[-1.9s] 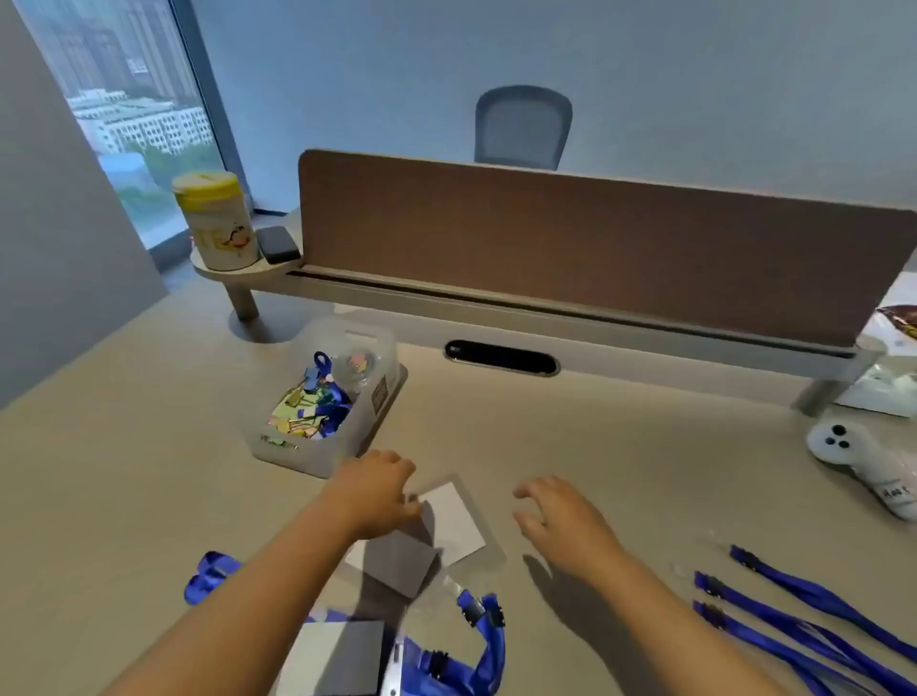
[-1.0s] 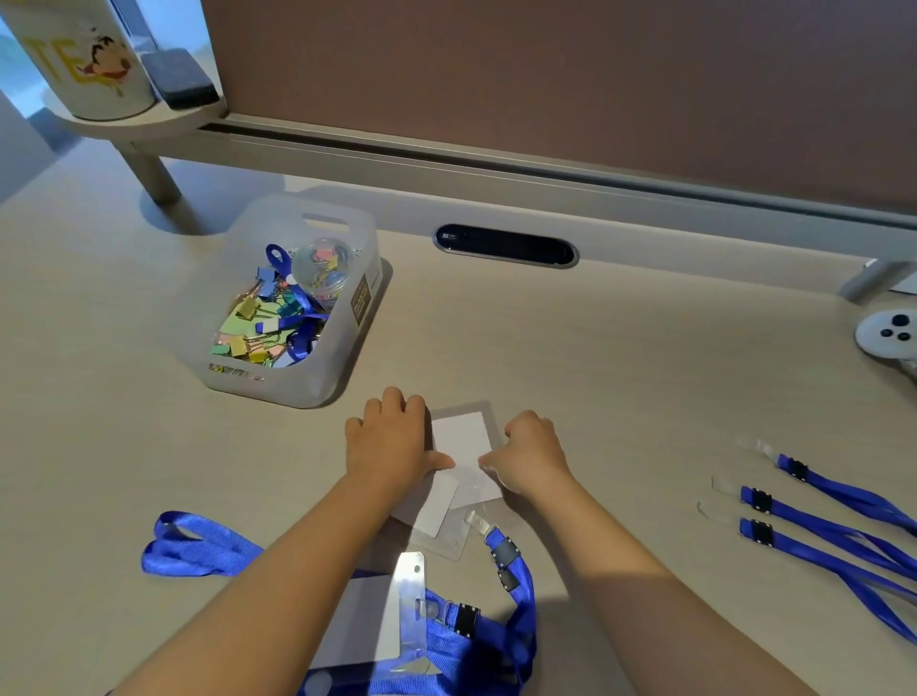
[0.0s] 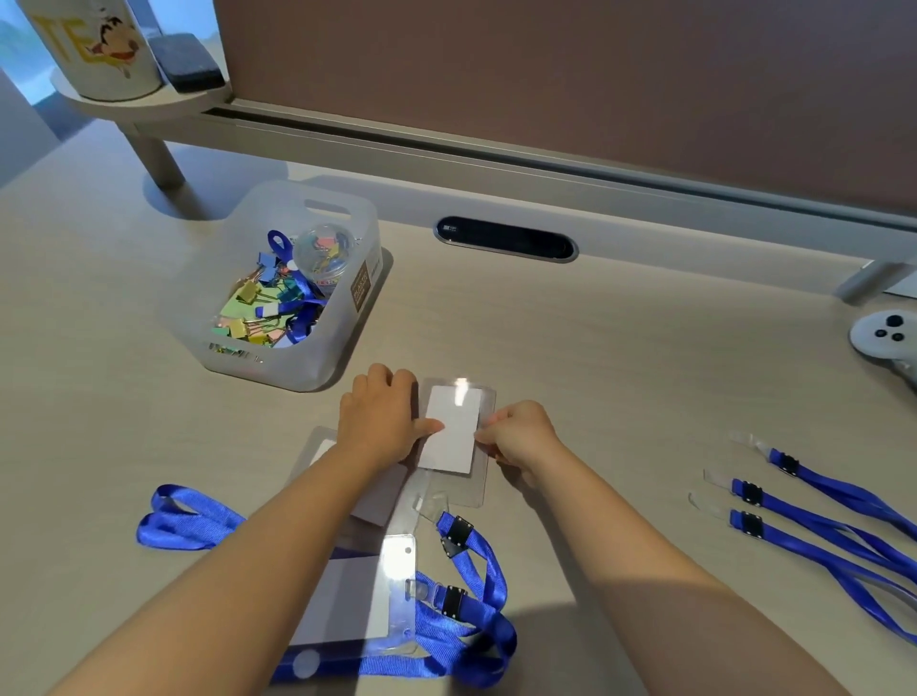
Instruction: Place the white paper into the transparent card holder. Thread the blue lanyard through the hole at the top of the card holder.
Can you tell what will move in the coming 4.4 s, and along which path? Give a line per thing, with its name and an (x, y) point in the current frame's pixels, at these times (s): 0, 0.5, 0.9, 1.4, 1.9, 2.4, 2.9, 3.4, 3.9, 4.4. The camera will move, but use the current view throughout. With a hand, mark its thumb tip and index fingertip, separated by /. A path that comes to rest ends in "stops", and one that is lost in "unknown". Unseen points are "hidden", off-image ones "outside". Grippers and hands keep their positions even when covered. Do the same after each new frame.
transparent card holder with white paper: (453, 429) (496, 327) (482, 286) (454, 391) (537, 501) (516, 472) (521, 440) (616, 486) (614, 498) (574, 506)
blue lanyard: (489, 585) (505, 506) (533, 490) outside outside outside outside outside outside outside
left hand: (438, 415)/(408, 375) (474, 317)/(467, 318) (453, 273)/(448, 276) (414, 393)/(386, 380) (561, 449)/(538, 377) (560, 372)/(562, 348) (619, 300)/(635, 220) (609, 402)/(583, 335) (599, 387)/(578, 338) (602, 388)/(583, 353)
right hand: (474, 439)/(478, 436) (512, 377)/(513, 377) (529, 378)/(529, 383) (585, 366)/(572, 330) (594, 393)/(567, 370) (629, 393)/(610, 367) (686, 338)/(640, 328) (606, 366)/(588, 398) (608, 370)/(579, 350) (607, 380)/(583, 359)

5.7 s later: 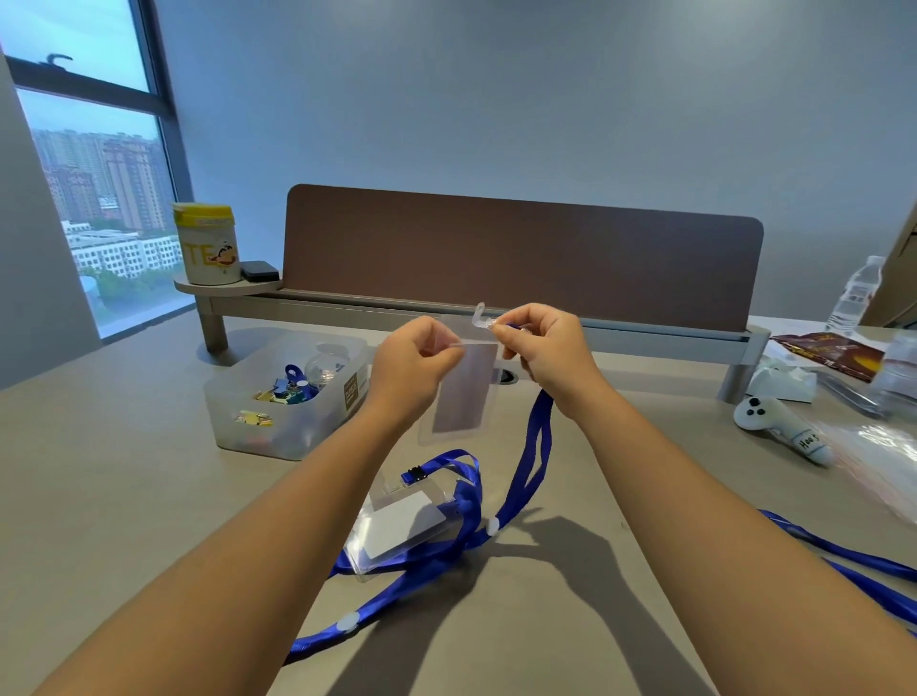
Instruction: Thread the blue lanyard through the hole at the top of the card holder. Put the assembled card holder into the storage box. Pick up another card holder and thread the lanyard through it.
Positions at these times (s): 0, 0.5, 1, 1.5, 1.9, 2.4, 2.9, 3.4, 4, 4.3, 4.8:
transparent card holder with white paper: (464, 387) (489, 307) (412, 431) (417, 499) (456, 479) (320, 400) (211, 352) (245, 367) (512, 438) (603, 432) (618, 438)
blue lanyard: (527, 474) (540, 447) (550, 509) (495, 550) (557, 502) (420, 377) (302, 348) (297, 387) stops
blue lanyard: (845, 551) (845, 551) (845, 551) (845, 551) (845, 551) (845, 551) (845, 551) (845, 551) (845, 551) (845, 551) (896, 529)
left hand: (461, 337)/(457, 343) (478, 290)/(472, 293) (414, 387)/(413, 390) (420, 447)/(418, 445) (456, 421)/(452, 423) (324, 336)/(324, 341) (205, 306)/(204, 311) (237, 326)/(240, 330) (519, 383)/(520, 391) (605, 390)/(605, 397) (618, 399)/(617, 404)
right hand: (492, 321)/(488, 327) (496, 310)/(506, 322) (494, 431)/(500, 397) (509, 549)/(511, 510) (534, 491)/(537, 458) (423, 334)/(430, 310) (300, 297)/(316, 288) (310, 345)/(327, 331) (593, 434)/(592, 428) (672, 453)/(671, 445) (674, 443)/(673, 444)

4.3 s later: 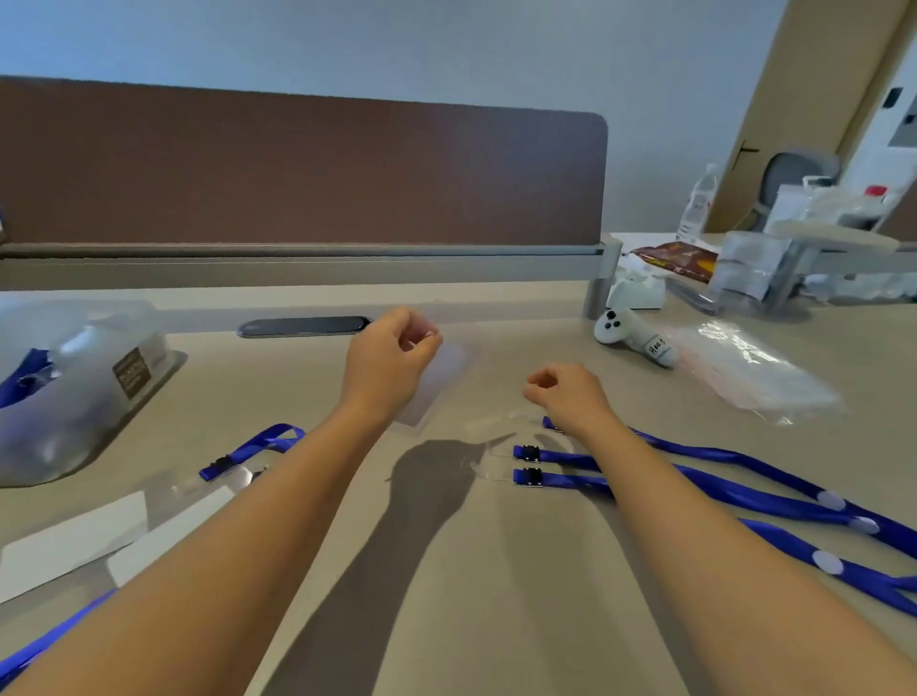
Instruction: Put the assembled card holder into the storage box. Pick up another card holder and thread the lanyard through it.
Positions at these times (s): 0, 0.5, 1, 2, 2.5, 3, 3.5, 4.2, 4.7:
transparent card holder with white paper: (437, 376) (463, 378) (465, 350) (459, 387) (452, 382) (473, 374) (471, 384) (390, 392) (391, 285)
blue lanyard: (752, 466) (732, 468) (760, 484) (587, 466) (582, 480) (584, 479) (571, 459) (560, 459) (537, 374)
left hand: (434, 326)/(435, 334) (460, 334)/(460, 340) (446, 313)/(447, 305) (462, 336)/(467, 301) (484, 364)/(485, 318) (474, 337)/(474, 340) (452, 327)/(456, 339) (401, 318)/(397, 318) (380, 266)/(380, 265)
right hand: (524, 384)/(525, 375) (529, 372)/(530, 373) (523, 287)/(504, 302) (491, 337)/(481, 337) (490, 341)/(476, 353) (478, 357)/(468, 364) (463, 335)/(449, 347) (436, 353)/(432, 335) (520, 284)/(505, 294)

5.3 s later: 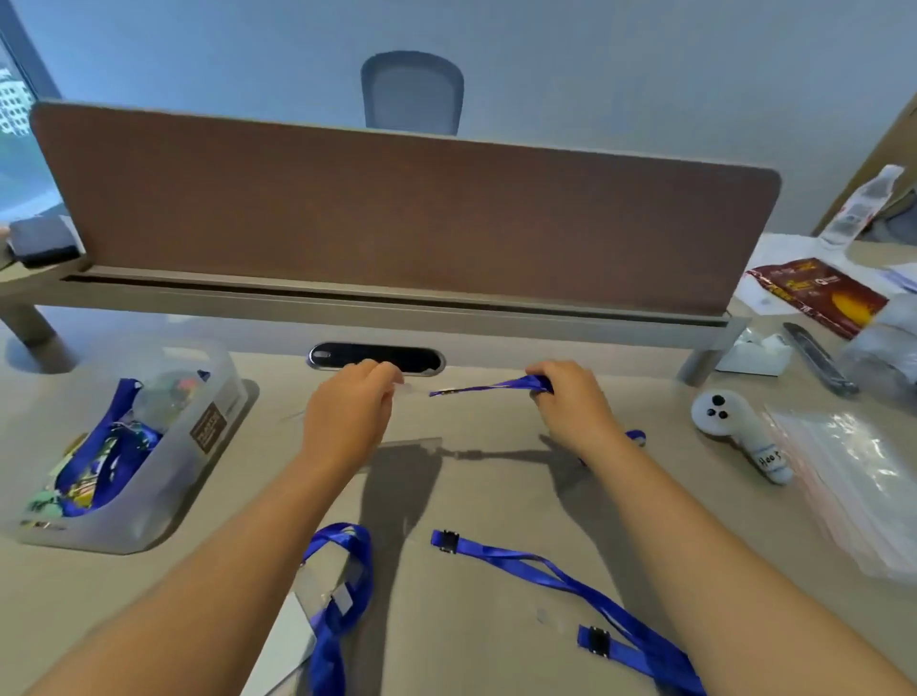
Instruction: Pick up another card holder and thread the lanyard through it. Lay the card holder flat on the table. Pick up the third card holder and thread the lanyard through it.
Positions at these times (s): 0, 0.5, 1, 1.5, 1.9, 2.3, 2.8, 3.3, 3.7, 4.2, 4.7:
transparent card holder with white paper: (390, 395) (310, 462) (305, 438) (307, 430) stops
blue lanyard: (537, 385) (540, 465) (526, 447) (531, 434) stops
transparent card holder with white paper: (147, 638) (147, 638) (147, 638) (147, 638) (194, 611) (258, 573) (276, 508) (255, 499) (237, 484) (193, 556) outside
blue lanyard: (341, 541) (341, 541) (341, 541) (341, 541) (336, 551) (367, 598) (365, 560) (340, 561) (290, 558) (259, 637) outside
left hand: (384, 388)/(390, 383) (387, 504)/(363, 451) (378, 469)/(349, 423) (335, 468)/(322, 436) (242, 590)/(222, 546) (257, 589)/(236, 538) (305, 535)/(280, 463) (249, 460)/(245, 447) (255, 451)/(239, 426) (191, 491)/(187, 451) (108, 669)/(140, 616)
right hand: (537, 387)/(523, 368) (451, 487)/(467, 453) (456, 466)/(472, 428) (436, 443)/(451, 418) (336, 535)/(345, 532) (329, 525)/(338, 506) (308, 485)/(302, 482) (284, 460)/(284, 468) (260, 428)/(252, 443) (210, 461)/(198, 458) (152, 645)/(165, 615)

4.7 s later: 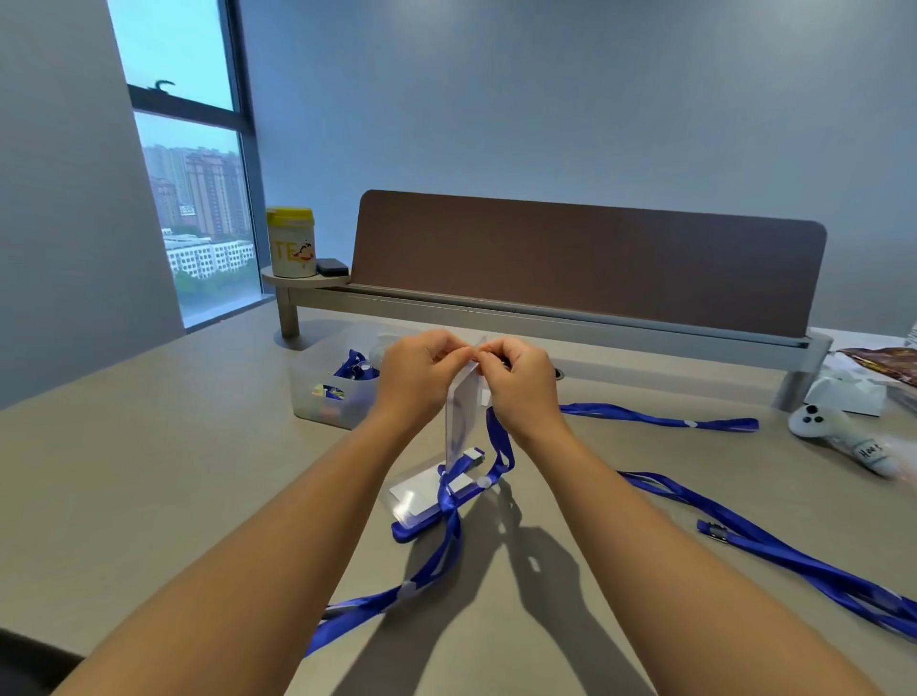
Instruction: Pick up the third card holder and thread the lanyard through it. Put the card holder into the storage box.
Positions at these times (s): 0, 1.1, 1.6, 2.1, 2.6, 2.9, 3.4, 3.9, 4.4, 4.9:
transparent card holder with white paper: (464, 409) (455, 400) (468, 392) (484, 423) (473, 428) (472, 427) (412, 382) (301, 321) (311, 328) (461, 409)
blue lanyard: (496, 459) (510, 453) (508, 462) (514, 470) (499, 482) (516, 459) (499, 374) (388, 317) (363, 361) (363, 361)
left hand: (469, 339)/(466, 342) (455, 352)/(450, 357) (464, 375)/(455, 376) (475, 395)/(470, 400) (467, 402)/(461, 403) (464, 400)/(458, 401) (408, 332)/(413, 336) (284, 295)/(287, 291) (297, 305)/(300, 302) (454, 388)/(456, 387)
right hand: (481, 341)/(471, 351) (480, 351)/(488, 367) (490, 380)/(495, 387) (529, 433)/(535, 415) (512, 477)/(512, 470) (510, 451)/(511, 457) (495, 341)/(489, 356) (395, 300)/(393, 305) (374, 318)/(372, 329) (518, 422)/(520, 411)

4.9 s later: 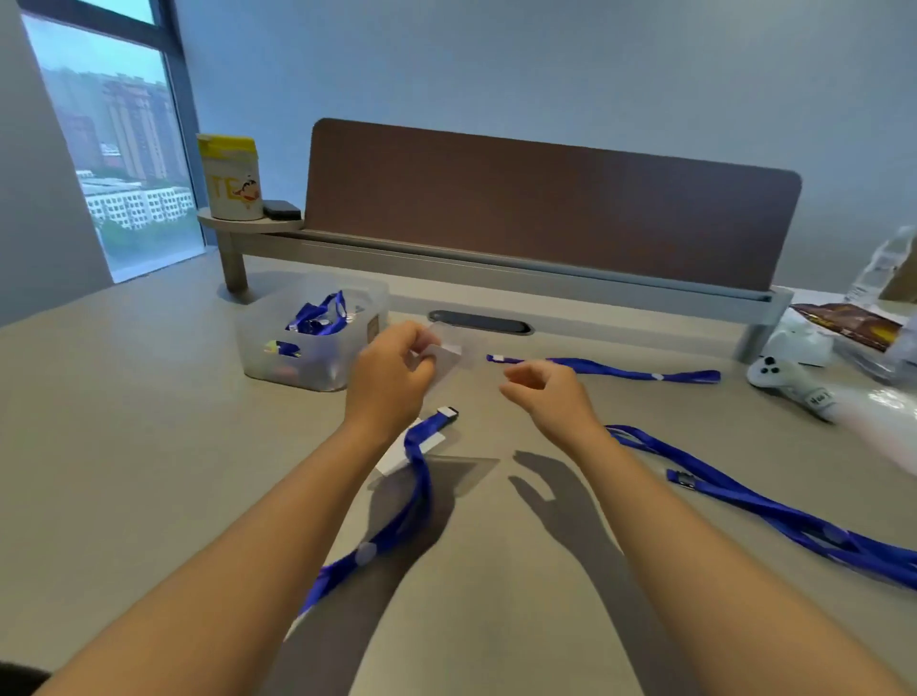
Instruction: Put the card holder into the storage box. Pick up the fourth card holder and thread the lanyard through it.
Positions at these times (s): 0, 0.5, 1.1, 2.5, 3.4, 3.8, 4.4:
transparent card holder with white paper: (440, 366) (532, 394) (525, 361) (528, 362) (524, 400) (532, 396) (538, 401)
blue lanyard: (709, 474) (736, 476) (697, 438) (661, 427) (646, 429) (638, 429) (631, 430)
left hand: (430, 343)/(433, 342) (524, 375)/(523, 373) (517, 350)/(518, 350) (522, 341)/(512, 339) (523, 355)/(529, 335) (540, 359)/(531, 346) (533, 346)/(528, 348)
right hand: (499, 379)/(500, 367) (574, 432)/(576, 403) (560, 373)/(565, 366) (547, 355)/(557, 354) (545, 348)/(538, 363) (543, 361)/(543, 362) (538, 359)/(524, 367)

